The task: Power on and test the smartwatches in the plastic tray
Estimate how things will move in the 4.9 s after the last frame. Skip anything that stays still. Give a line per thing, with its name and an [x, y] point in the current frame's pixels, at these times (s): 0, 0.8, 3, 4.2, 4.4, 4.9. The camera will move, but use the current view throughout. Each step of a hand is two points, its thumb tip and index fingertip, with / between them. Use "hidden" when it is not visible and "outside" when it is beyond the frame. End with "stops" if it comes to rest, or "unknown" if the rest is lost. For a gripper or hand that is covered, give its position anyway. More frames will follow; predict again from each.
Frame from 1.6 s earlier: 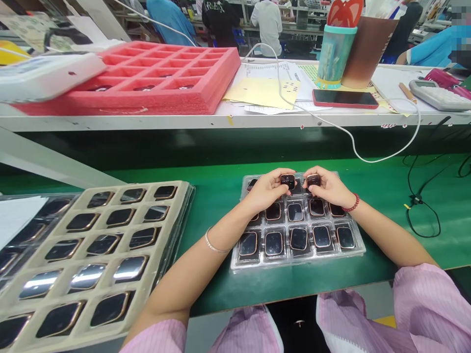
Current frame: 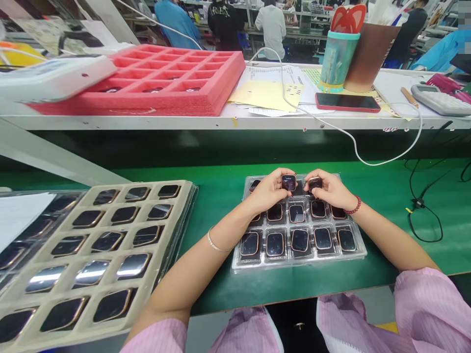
rose-gold smartwatch: [288, 182] [284, 200] [294, 186] [289, 183] [289, 183] [294, 179]
rose-gold smartwatch: [315, 183] [318, 200] hidden [310, 184] [310, 184] [311, 177]
left hand: [291, 194]/[293, 176] [287, 228]/[299, 192] [297, 208]/[301, 175] [295, 191]/[297, 178] [295, 192]/[296, 178] [295, 181]/[296, 166]
right hand: [311, 192]/[305, 182] [327, 196]/[306, 192] unknown

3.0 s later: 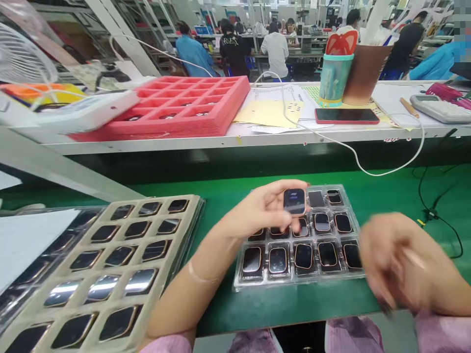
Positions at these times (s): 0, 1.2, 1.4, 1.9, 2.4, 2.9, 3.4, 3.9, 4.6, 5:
rose-gold smartwatch: [294, 201] [292, 196] [291, 196] [296, 191] [299, 196] [297, 198] [297, 195] [291, 195] [300, 196] [300, 196]
left hand: [296, 225]/[302, 189] [298, 204]/[299, 190] [297, 205]/[299, 191] [297, 194]/[299, 178] [302, 199]/[301, 185] [301, 199]/[301, 186] [299, 197]/[301, 187] [299, 200]/[298, 189] [279, 200]/[278, 205] [256, 225]/[255, 216]

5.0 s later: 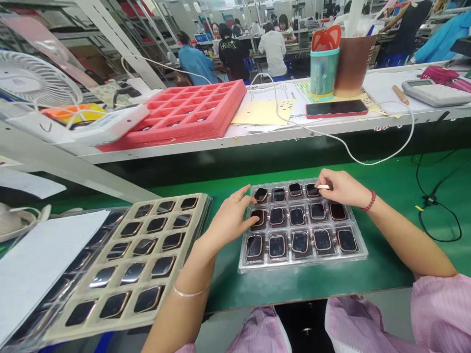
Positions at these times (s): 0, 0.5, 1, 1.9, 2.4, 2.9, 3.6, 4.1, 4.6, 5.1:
rose-gold smartwatch: [257, 218] [256, 222] [282, 186] [286, 188] [283, 191] stops
rose-gold smartwatch: [323, 186] [312, 193] [312, 188] [306, 185] [311, 190] [311, 190] stops
left hand: [257, 217]/[256, 208] [256, 223]/[256, 222] [288, 184]/[291, 182] [292, 194]/[296, 179] [289, 186]/[293, 186] [293, 193]/[295, 188] [293, 194]/[296, 190] [292, 192]/[295, 191] [288, 195]/[294, 187] [293, 193]/[295, 189]
right hand: [323, 191]/[325, 189] [305, 197]/[309, 191] [307, 191]/[301, 184] [306, 190]/[299, 178] [305, 188]/[302, 187] [304, 193]/[302, 188] [304, 193]/[301, 189] [305, 189]/[302, 190] [305, 198]/[302, 190] [307, 194]/[298, 190]

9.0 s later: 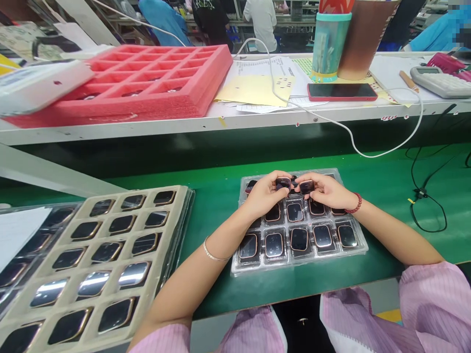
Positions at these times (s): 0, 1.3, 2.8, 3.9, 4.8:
left hand: [290, 192]/[292, 180] [289, 193]/[292, 176] [289, 177]/[291, 179] [292, 190]/[291, 180] [288, 194]/[290, 178]

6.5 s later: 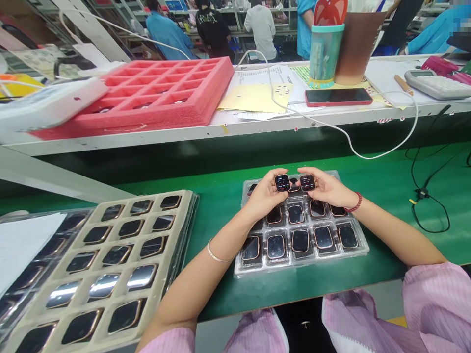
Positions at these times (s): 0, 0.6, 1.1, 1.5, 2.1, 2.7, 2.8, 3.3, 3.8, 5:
rose-gold smartwatch: [282, 182] [271, 172] [282, 179] [288, 184] [286, 186] [286, 187] [287, 188] [287, 187] [285, 191] [303, 243]
rose-gold smartwatch: [308, 182] [319, 166] [311, 177] [313, 183] [311, 186] stops
left hand: [292, 196]/[288, 173] [270, 165]/[280, 171] [289, 189]/[288, 173] [293, 193]/[293, 177] [292, 193]/[294, 179] [292, 197]/[295, 180] [292, 196]/[295, 181] [292, 196]/[295, 181] [293, 192]/[294, 184] [295, 265]/[318, 234]
right hand: [307, 196]/[298, 172] [322, 160]/[305, 174] [309, 191]/[304, 172] [307, 195]/[303, 181] [306, 195]/[303, 185] [306, 195]/[302, 186] [307, 196]/[302, 186] [307, 196]/[302, 188] stops

